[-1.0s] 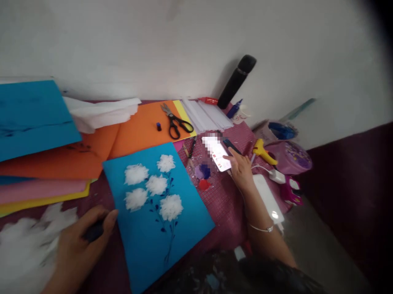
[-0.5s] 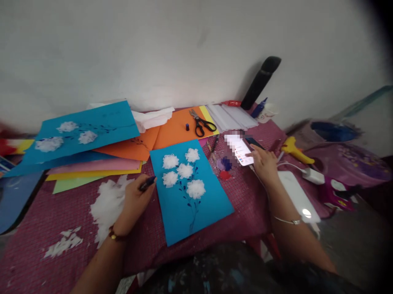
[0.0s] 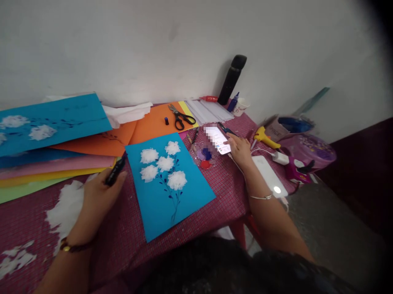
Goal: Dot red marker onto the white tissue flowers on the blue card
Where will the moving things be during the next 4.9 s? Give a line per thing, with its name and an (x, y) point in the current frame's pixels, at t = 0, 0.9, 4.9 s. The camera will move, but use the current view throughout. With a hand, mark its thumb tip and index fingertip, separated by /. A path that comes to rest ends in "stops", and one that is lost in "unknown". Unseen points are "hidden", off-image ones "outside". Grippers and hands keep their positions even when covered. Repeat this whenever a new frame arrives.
dark blue marker: (115, 171) (125, 177) hidden
left hand: (124, 174)/(118, 180) (129, 180)/(127, 178) unknown

